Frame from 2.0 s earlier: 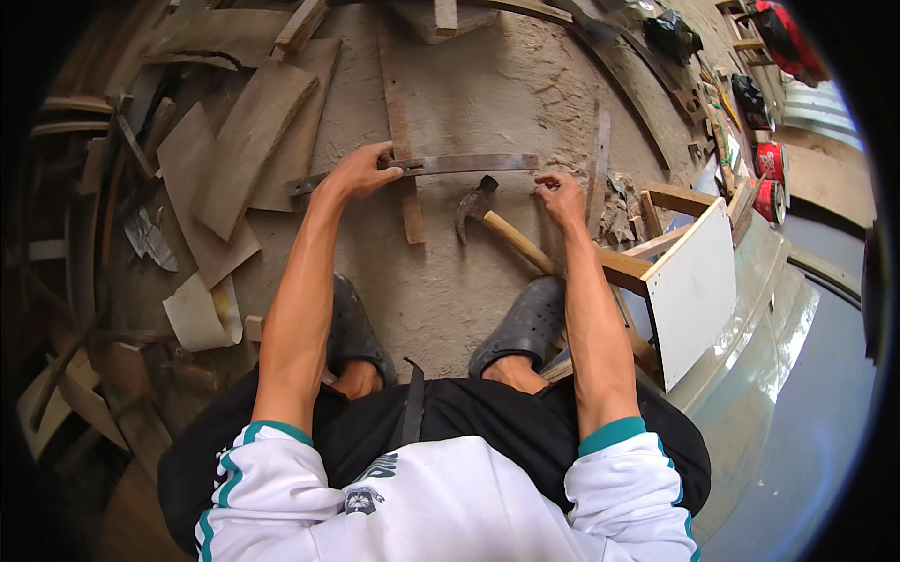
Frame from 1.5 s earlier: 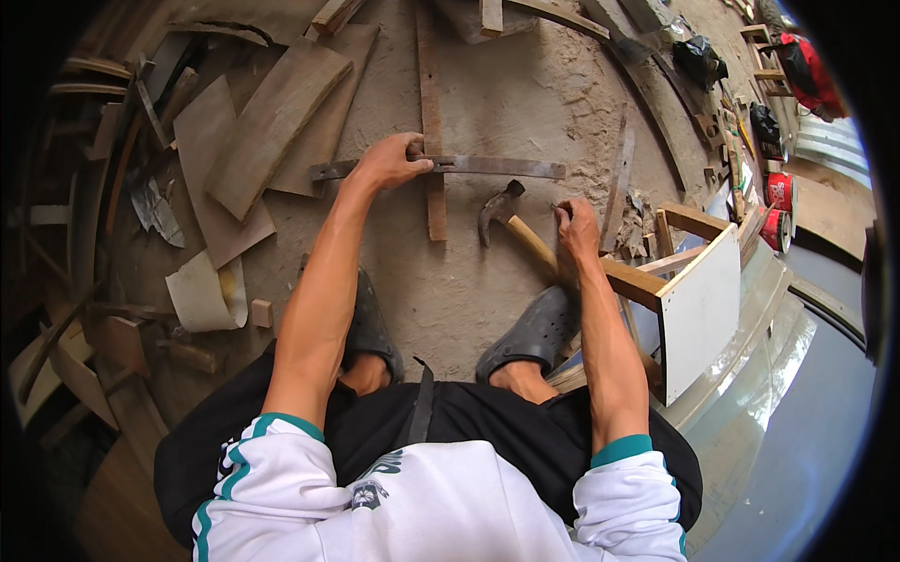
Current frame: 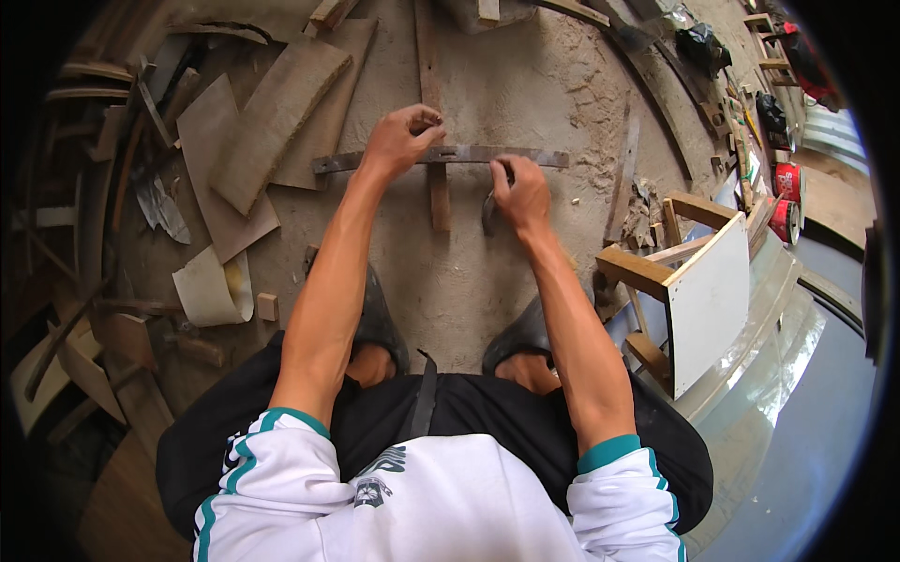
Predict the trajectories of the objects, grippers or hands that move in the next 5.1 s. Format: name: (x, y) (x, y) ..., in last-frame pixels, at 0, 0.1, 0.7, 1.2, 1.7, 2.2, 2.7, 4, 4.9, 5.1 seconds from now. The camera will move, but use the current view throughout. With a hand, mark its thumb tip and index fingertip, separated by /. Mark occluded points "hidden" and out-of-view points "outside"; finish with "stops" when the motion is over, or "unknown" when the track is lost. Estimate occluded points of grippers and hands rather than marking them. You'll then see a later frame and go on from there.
claw hammer with wooden handle: (523, 225) (523, 225) (523, 225) (523, 225) (523, 225) (523, 225) (523, 225) (524, 222) (504, 141) (493, 137)
short dark wooden strip: (442, 153) (442, 153) (445, 130) (453, 122) stops
long brown wooden slat: (430, 98) (430, 98) (432, 87) (438, 77) stops
small metal nail: hidden (430, 124) hidden hidden (451, 102) (450, 104) (452, 106) stops
left hand: (442, 130)/(437, 122) (433, 129)/(426, 122) (406, 119)/(402, 121) (457, 107)/(451, 103) (453, 108)/(449, 104) (452, 109)/(451, 105) (452, 109)/(450, 104) (453, 111)/(454, 105) stops
right hand: (489, 162)/(499, 158) (489, 178)/(505, 179) (440, 198)/(461, 187) (507, 184)/(529, 173) (504, 206)/(530, 194) (504, 207)/(529, 196) (504, 206)/(529, 197) (508, 228)/(526, 212) (485, 136)/(496, 138) (475, 130)/(488, 132)

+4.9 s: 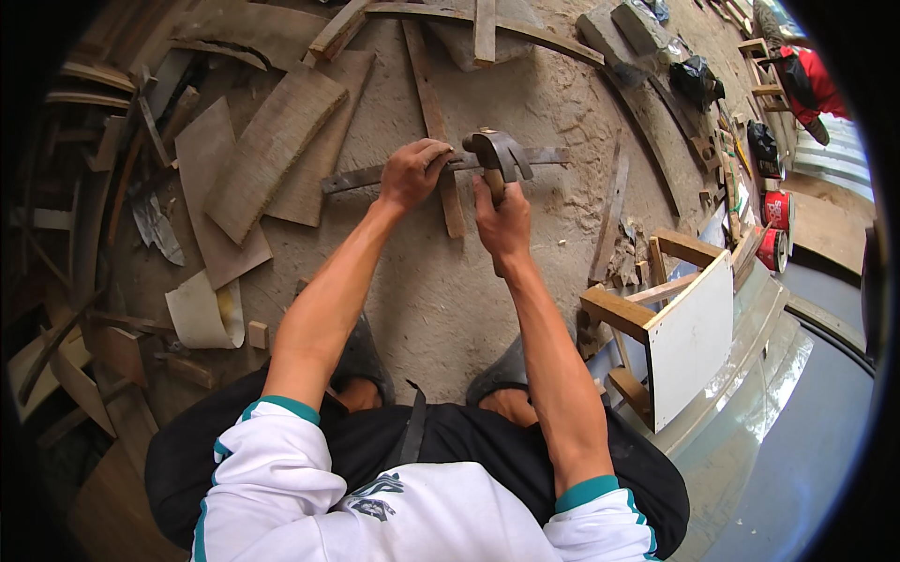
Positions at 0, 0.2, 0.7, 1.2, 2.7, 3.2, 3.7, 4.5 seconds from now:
claw hammer with wooden handle: (495, 187) (485, 183) (502, 190) (499, 193) (489, 175) (489, 163) (482, 176) (477, 171)
right hand: (477, 181)/(488, 181) (467, 174)/(480, 176) (483, 176)/(492, 184) (481, 180)/(489, 191) (472, 167)/(485, 170) (471, 158)/(484, 161) (469, 173)/(481, 172) (463, 164)/(478, 161)

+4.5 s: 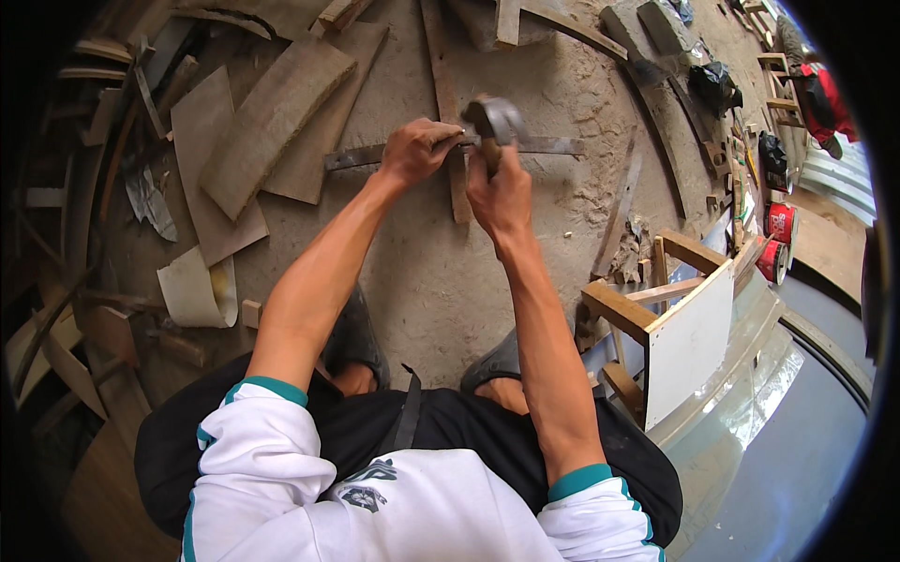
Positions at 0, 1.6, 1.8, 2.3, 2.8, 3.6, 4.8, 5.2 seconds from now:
claw hammer with wooden handle: (492, 157) (509, 162) (502, 165) (506, 159) (510, 157) (522, 175) (513, 163) (508, 160)
left hand: (457, 140)/(458, 132) (430, 126)/(415, 136) (427, 127)/(414, 135) (427, 130)/(416, 139) stops
right hand: (476, 149)/(492, 146) (489, 153)/(502, 154) (483, 157)/(497, 157) (488, 152)/(503, 158) stops

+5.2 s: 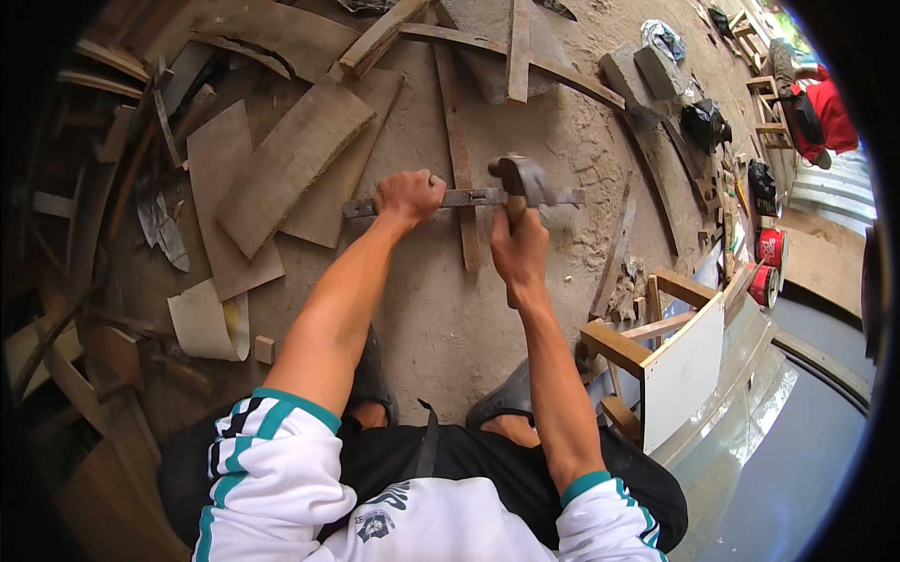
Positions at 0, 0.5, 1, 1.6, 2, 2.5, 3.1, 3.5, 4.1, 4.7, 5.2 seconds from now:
claw hammer with wooden handle: (516, 212) (515, 208) (521, 224) (510, 217) (495, 221) (515, 229) (497, 221) (502, 214) (555, 272) stops
short dark wooden strip: (464, 198) (462, 195) (465, 194) (463, 196) (466, 194) (467, 191) (468, 190) (471, 189) (474, 184) (451, 225) (416, 202)
long brown wooden slat: (458, 148) (458, 148) (458, 148) (458, 148) (458, 148) (458, 148) (458, 148) (458, 148) (463, 156) (447, 188) (399, 117)
left hand: (436, 182)/(426, 187) (435, 180)/(424, 186) (436, 179)/(425, 183) (437, 179)/(425, 182) (437, 179)/(426, 181) (439, 174)/(426, 179) (441, 176)/(429, 177) (440, 175)/(427, 178) (477, 189)/(441, 185) (445, 228)/(406, 229) (400, 191)/(371, 186)
right hand: (503, 209)/(509, 209) (490, 202)/(504, 195) (495, 208)/(507, 201) (491, 212)/(500, 199) (483, 219)/(495, 213) (502, 227)/(515, 218) (480, 220)/(495, 213) (486, 218)/(501, 209) (546, 274)/(558, 266) (493, 225)/(518, 196) (435, 229)/(463, 199)

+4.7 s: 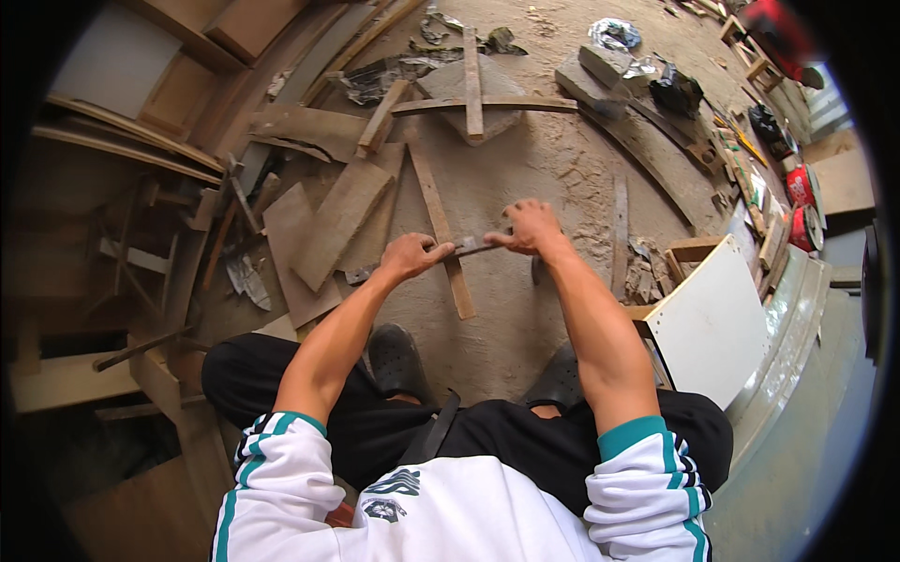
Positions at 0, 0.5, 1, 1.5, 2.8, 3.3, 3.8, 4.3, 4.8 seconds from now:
short dark wooden strip: (458, 247) (423, 232) (481, 191) (497, 182) (497, 185) (453, 184) (455, 190) (503, 159) (491, 169)
long brown wooden slat: (436, 214) (383, 171) (404, 128) (403, 138) (401, 141) (504, 116) (526, 130) (408, 127) (395, 130)
left hand: (451, 249)/(428, 259) (405, 224)/(391, 228) (414, 132)/(407, 135) (364, 98)/(368, 104) (372, 105)/(377, 108) (409, 167)/(404, 145) (363, 158)/(361, 148) (395, 180)/(387, 165) (412, 128)/(408, 130)
right hand: (489, 238)/(511, 213) (440, 248)/(462, 224) (496, 197)/(509, 178) (513, 186)/(522, 170) (513, 191)/(527, 173) (495, 202)/(498, 188) (498, 207)/(505, 191) (525, 154)/(522, 145) (494, 177)/(498, 155)

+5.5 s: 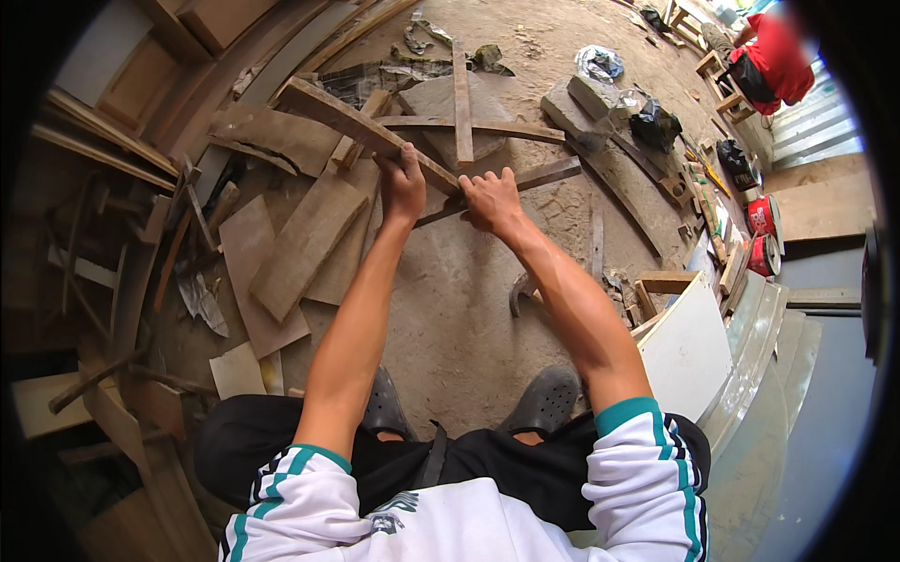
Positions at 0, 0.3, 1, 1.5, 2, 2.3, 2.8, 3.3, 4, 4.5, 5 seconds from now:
short dark wooden strip: (482, 195) (480, 194) (480, 202) (476, 201) (482, 198) (483, 203) (478, 212) (470, 210) (457, 217) (450, 225) (445, 223)
long brown wooden slat: (382, 140) (383, 141) (381, 155) (378, 149) (388, 154) (404, 139) (427, 149) (420, 124) (420, 126) (417, 159) (406, 147)
left hand: (411, 142)/(384, 145) (411, 148)/(398, 145) (373, 121)/(366, 132) (381, 125)/(385, 129) (471, 220)/(446, 192) (475, 219)/(449, 194) (464, 232)/(459, 207) (459, 227)/(450, 199) (448, 242)/(436, 192) (453, 244)/(433, 221) (446, 235)/(431, 217)
right hand: (475, 197)/(470, 188) (476, 210)/(497, 193) (485, 216)/(509, 207) (482, 214)/(501, 197) (572, 186)/(576, 170) (577, 188)/(584, 172) (572, 192)/(580, 179) (572, 201)/(577, 179) (563, 210)/(571, 196) (547, 220)/(555, 202) (546, 216)/(550, 198)

